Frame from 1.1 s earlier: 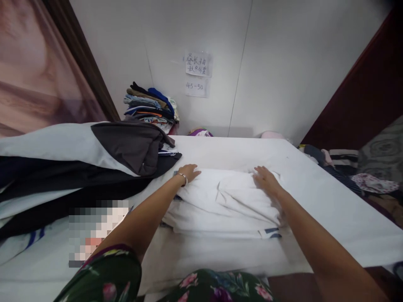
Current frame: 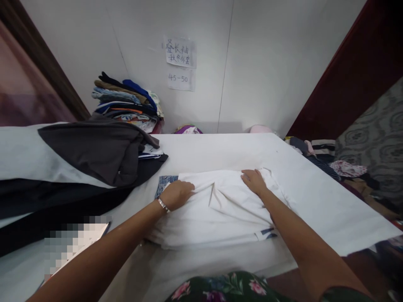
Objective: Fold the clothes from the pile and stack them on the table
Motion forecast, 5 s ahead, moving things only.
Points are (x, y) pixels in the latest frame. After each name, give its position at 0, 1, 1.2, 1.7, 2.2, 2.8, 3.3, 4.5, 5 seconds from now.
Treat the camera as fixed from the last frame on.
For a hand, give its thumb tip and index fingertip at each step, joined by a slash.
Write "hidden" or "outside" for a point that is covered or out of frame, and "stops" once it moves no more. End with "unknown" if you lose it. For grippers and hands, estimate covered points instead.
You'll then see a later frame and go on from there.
white jacket with denim trim: (215, 206) (215, 205) (220, 206) (220, 204) (221, 204) (220, 203) (228, 209) (228, 206) (224, 208)
left hand: (192, 190)/(190, 191) (181, 180)/(180, 175) (176, 208)/(175, 207) (179, 237)/(180, 227) (179, 231)/(178, 227) (168, 234)/(173, 221) (159, 239)/(172, 230) (155, 186)/(154, 193) (179, 189)/(172, 190)
right hand: (242, 176)/(241, 172) (251, 175)/(249, 171) (266, 208)/(259, 203) (280, 227)/(273, 221) (281, 227)/(275, 220) (278, 226)/(273, 221) (278, 227)/(274, 222) (222, 231)/(214, 222) (214, 208)/(206, 200)

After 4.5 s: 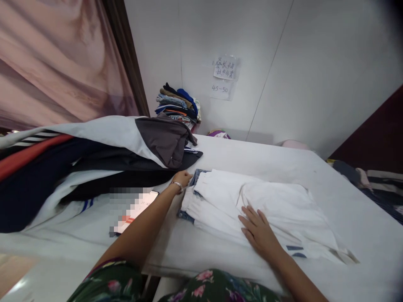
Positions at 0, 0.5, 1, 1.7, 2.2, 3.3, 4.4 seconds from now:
white jacket with denim trim: (252, 210) (250, 209) (248, 208) (244, 206) (242, 206) (245, 206) (246, 206)
left hand: (192, 174)/(190, 180) (212, 181)/(206, 180) (220, 175)/(215, 171) (216, 171)/(212, 169) (218, 166)/(215, 166) (237, 180)/(236, 176) (195, 182)/(186, 179)
right hand: (244, 230)/(238, 219) (241, 206)/(234, 196) (237, 209)/(231, 202) (263, 189)/(263, 180) (260, 194)/(259, 187) (256, 206)/(255, 193) (251, 206)/(250, 194)

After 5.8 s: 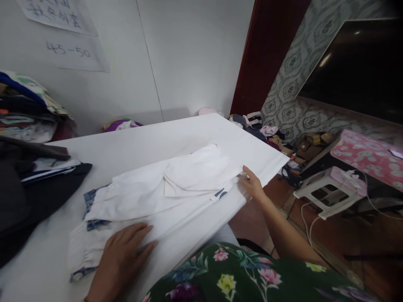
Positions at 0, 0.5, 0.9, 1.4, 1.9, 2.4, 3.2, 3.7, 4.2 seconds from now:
left hand: (153, 241)/(152, 229) (149, 240)/(151, 233) (147, 238)/(152, 234) (144, 233)/(148, 231) (145, 240)/(149, 235) (124, 215)/(125, 209) (128, 182)/(124, 177) (127, 185)/(121, 182) unknown
right hand: (241, 178)/(242, 167) (246, 173)/(240, 168) (240, 178)/(238, 165) (226, 190)/(224, 188) (224, 187)/(222, 189) (215, 182)/(209, 181) (194, 161)/(192, 155) (194, 158)/(192, 155) (184, 177)/(182, 169)

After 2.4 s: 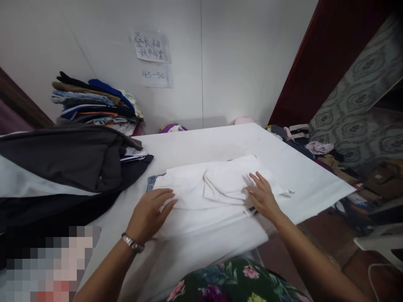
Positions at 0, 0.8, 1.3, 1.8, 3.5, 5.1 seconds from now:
white jacket with denim trim: (208, 193) (207, 195) (204, 196) (204, 194) hidden (246, 188)
left hand: (174, 201)/(174, 196) (175, 174)/(173, 169) (174, 176)/(170, 173) unknown
right hand: (250, 193)/(244, 190) (229, 167)/(227, 161) (230, 164)/(228, 161) (219, 181)/(218, 172) (199, 203)/(199, 185) (263, 157)/(255, 157)

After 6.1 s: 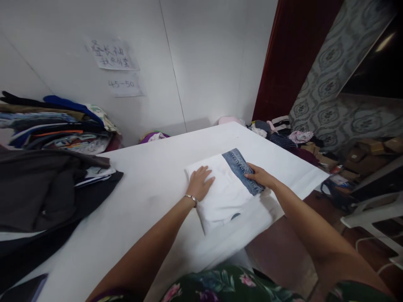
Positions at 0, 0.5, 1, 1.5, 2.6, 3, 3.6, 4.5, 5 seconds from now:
white jacket with denim trim: (222, 189) (222, 190) (221, 187) (210, 191) (209, 193) (211, 192) (211, 190) (211, 192) (210, 194)
left hand: (213, 178)/(212, 172) (208, 172)/(207, 168) (200, 184)/(191, 182) unknown
right hand: (244, 174)/(240, 163) (239, 173)/(238, 163) (239, 168)/(242, 161) (229, 180)/(234, 169) (212, 174)/(215, 165) (214, 175)/(218, 165) (221, 178)/(226, 167) stops

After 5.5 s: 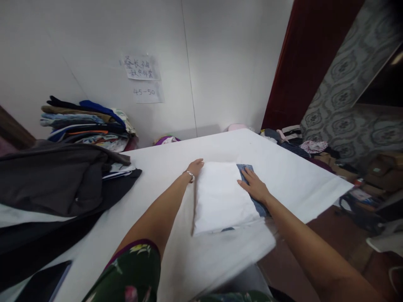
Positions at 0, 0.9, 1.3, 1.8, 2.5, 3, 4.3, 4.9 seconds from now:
white jacket with denim trim: (225, 195) (226, 198) (226, 198) (226, 194) (228, 196) (226, 195) (283, 165) (282, 165)
right hand: (238, 181)/(241, 171) (237, 181)/(242, 171) (228, 171)/(229, 165) (230, 168)/(230, 166) (271, 188)/(265, 195) (262, 194)/(259, 193) (309, 158)/(316, 152) (292, 150)/(294, 144)

